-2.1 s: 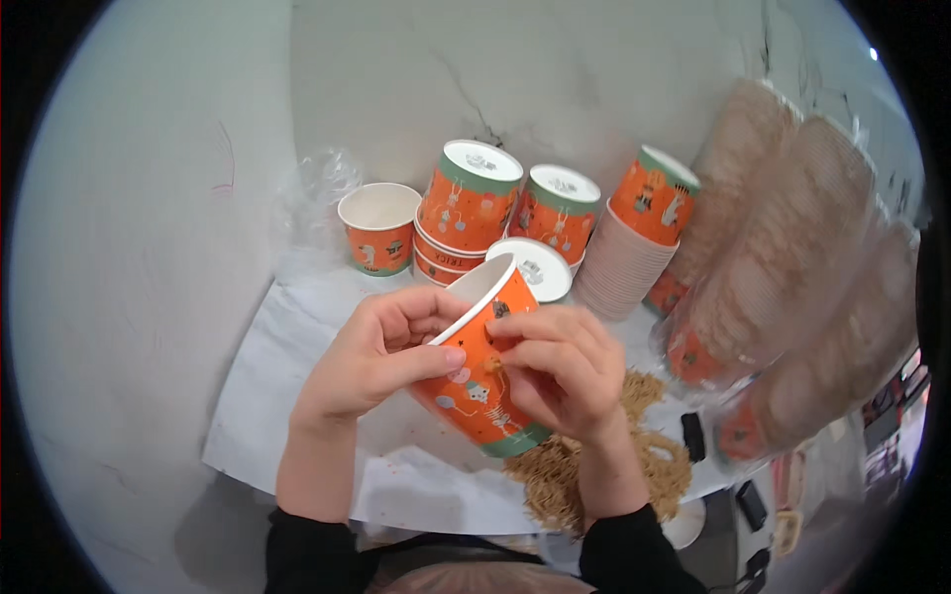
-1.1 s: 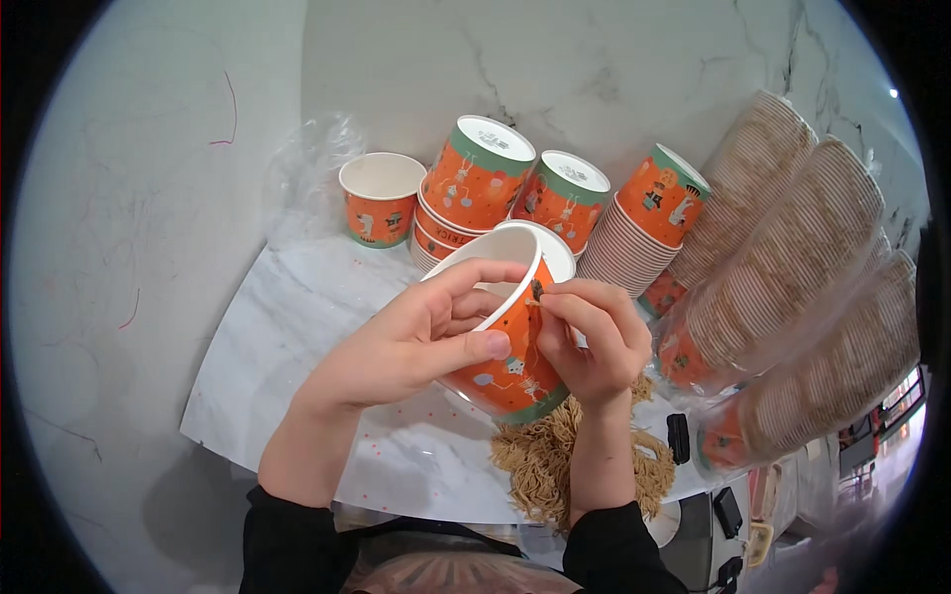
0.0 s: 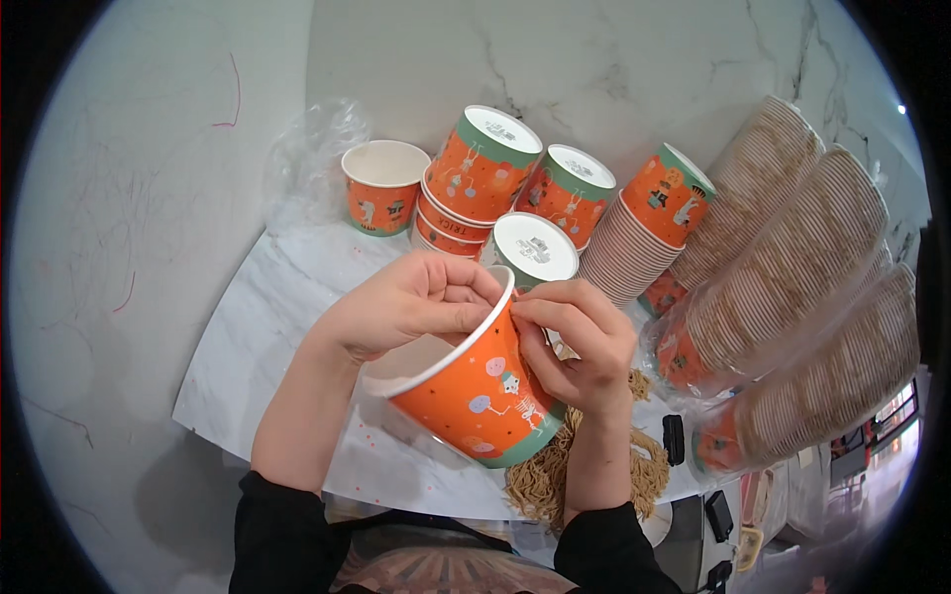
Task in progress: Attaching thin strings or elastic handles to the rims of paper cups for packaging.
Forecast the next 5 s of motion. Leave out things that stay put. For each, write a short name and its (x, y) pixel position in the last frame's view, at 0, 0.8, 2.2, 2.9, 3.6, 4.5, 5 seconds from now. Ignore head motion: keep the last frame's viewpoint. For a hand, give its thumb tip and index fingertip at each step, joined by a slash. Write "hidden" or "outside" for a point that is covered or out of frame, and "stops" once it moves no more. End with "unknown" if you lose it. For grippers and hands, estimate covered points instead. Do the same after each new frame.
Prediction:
orange patterned paper cup: (473, 377) (474, 353) (468, 397) (474, 434) (449, 415) stops
thin tan string: (514, 301) (518, 307) (501, 291) (452, 324) (460, 314) (463, 323) (465, 323)
left hand: (491, 311)/(509, 308) (484, 308)/(482, 300) (469, 268)/(494, 237) (442, 302)/(441, 298) (459, 293)/(458, 289) (455, 317)/(454, 310) (452, 313)/(460, 308)
right hand: (524, 326)/(526, 309) (543, 309)/(543, 299) (501, 355)/(502, 350) (468, 346)/(468, 342) (475, 312)/(470, 311) (469, 318)/(468, 320) (474, 323)/(474, 317)

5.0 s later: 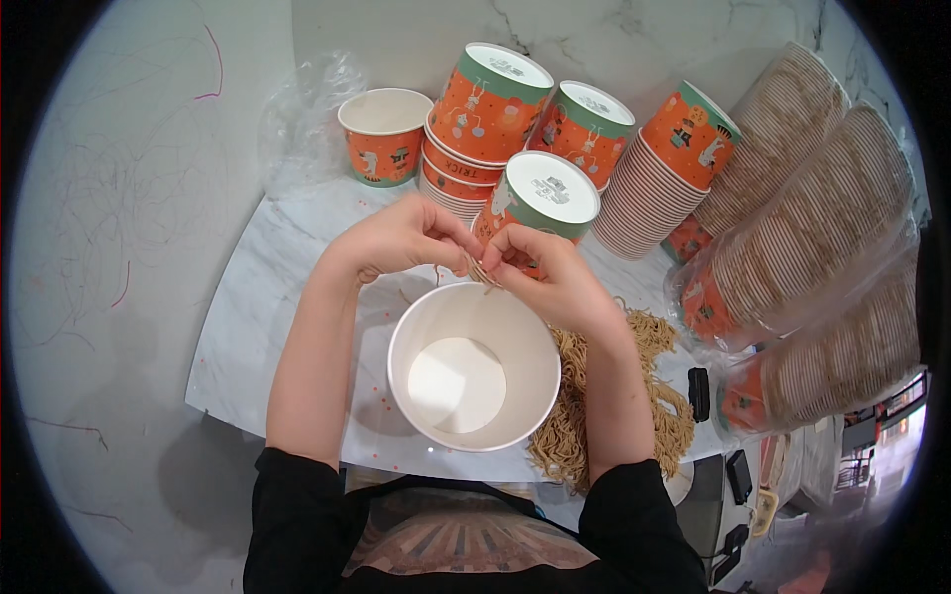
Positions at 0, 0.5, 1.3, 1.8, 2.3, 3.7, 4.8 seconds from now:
orange patterned paper cup: (471, 368) (467, 361) (466, 361) (465, 359) (465, 359) (463, 346) (460, 345)
thin tan string: (480, 272) (455, 262) (474, 267) (477, 263) (479, 265) (479, 245) (475, 249)
left hand: (465, 262)/(474, 256) (473, 249)/(477, 249) (478, 250)/(467, 256) (477, 247)/(470, 256) (476, 252)/(479, 252) (480, 232)/(480, 232) (471, 232)/(465, 230)
right hand: (490, 271)/(490, 265) (472, 270)/(496, 260) (486, 265)/(489, 261) (488, 258)/(491, 257) (488, 251)/(490, 250) (496, 235)/(496, 236) (485, 235)/(482, 240)

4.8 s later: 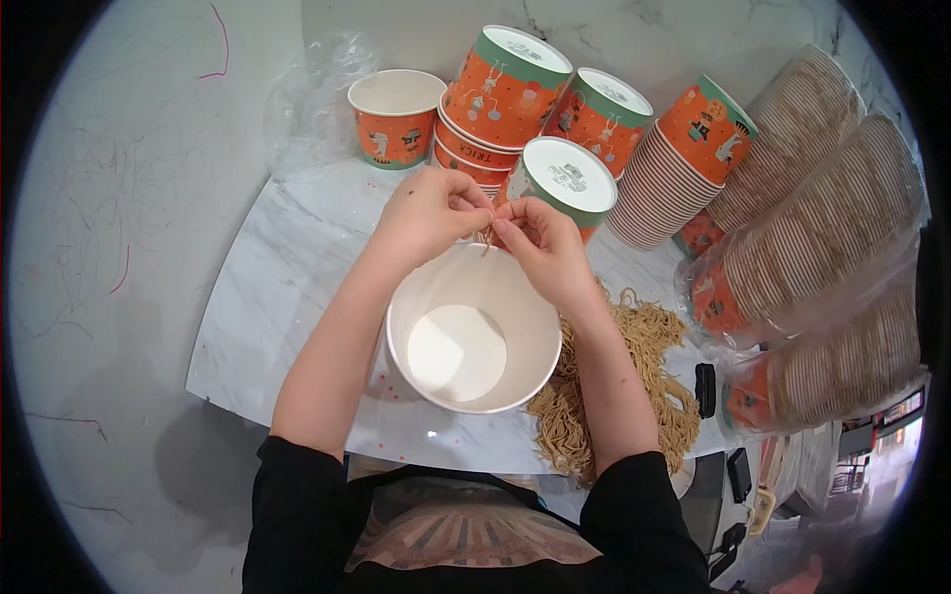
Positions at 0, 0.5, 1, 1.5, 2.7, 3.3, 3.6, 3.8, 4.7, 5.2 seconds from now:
orange patterned paper cup: (471, 333) (472, 333) (472, 333) (472, 333) (471, 361) stops
thin tan string: (489, 235) (490, 235) (485, 232) (480, 237) (494, 249) (442, 242) (444, 246) (451, 249) (494, 251) (528, 218)
left hand: (486, 217)/(479, 215) (473, 229)/(477, 226) (486, 217)/(477, 224) (473, 221)/(458, 230) (497, 226)/(489, 233) (451, 214)/(448, 200) (428, 227)/(428, 217) (423, 230)/(424, 221) (491, 235)/(493, 225) (488, 272)/(517, 269)
right hand: (500, 220)/(496, 226) (497, 223)/(496, 227) (486, 234)/(496, 236) (493, 252)/(497, 250) (496, 235)/(498, 237) (492, 249)/(490, 255) (491, 260)/(485, 267) (490, 264)/(482, 268) (505, 200)/(461, 229) (560, 188)/(532, 190)

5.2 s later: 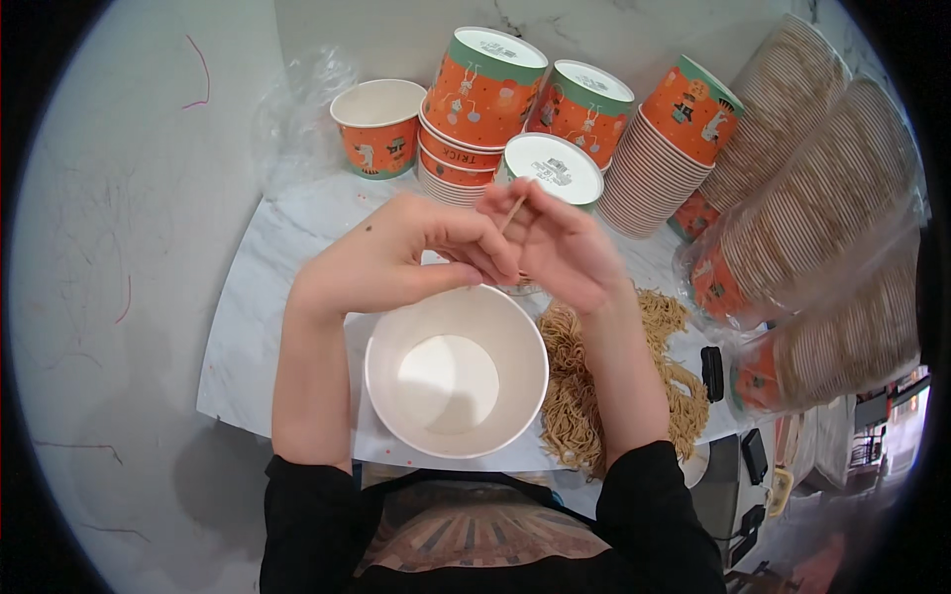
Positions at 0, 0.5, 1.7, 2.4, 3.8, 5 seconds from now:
orange patterned paper cup: (455, 373) (455, 373) (455, 373) (455, 373) (480, 336) (522, 248)
thin tan string: (511, 217) (529, 233) (511, 243) (533, 279) (581, 273) (525, 231)
left hand: (474, 275)/(502, 269) (457, 274)/(475, 251) (505, 253)/(506, 268) (521, 280)/(519, 262) (487, 430)/(498, 408) (522, 268)/(528, 185)
right hand: (543, 184)/(514, 188) (627, 179)/(619, 198) (534, 242)/(526, 231) (532, 250)/(526, 239) (585, 208)/(586, 199) (544, 242)/(550, 219)

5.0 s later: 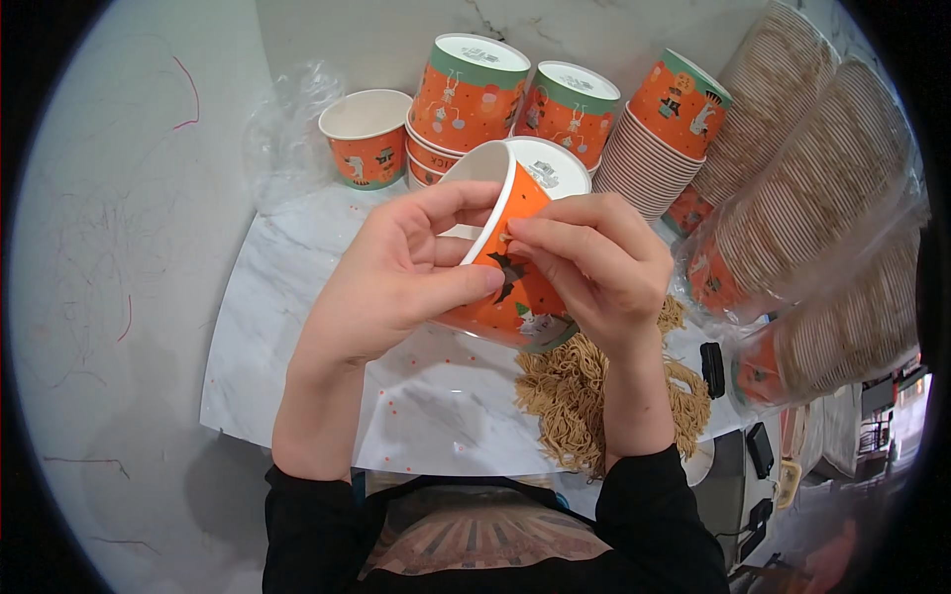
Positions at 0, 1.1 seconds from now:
orange patterned paper cup: (498, 255) (491, 299)
left hand: (502, 275)/(508, 191) (478, 245)/(495, 247)

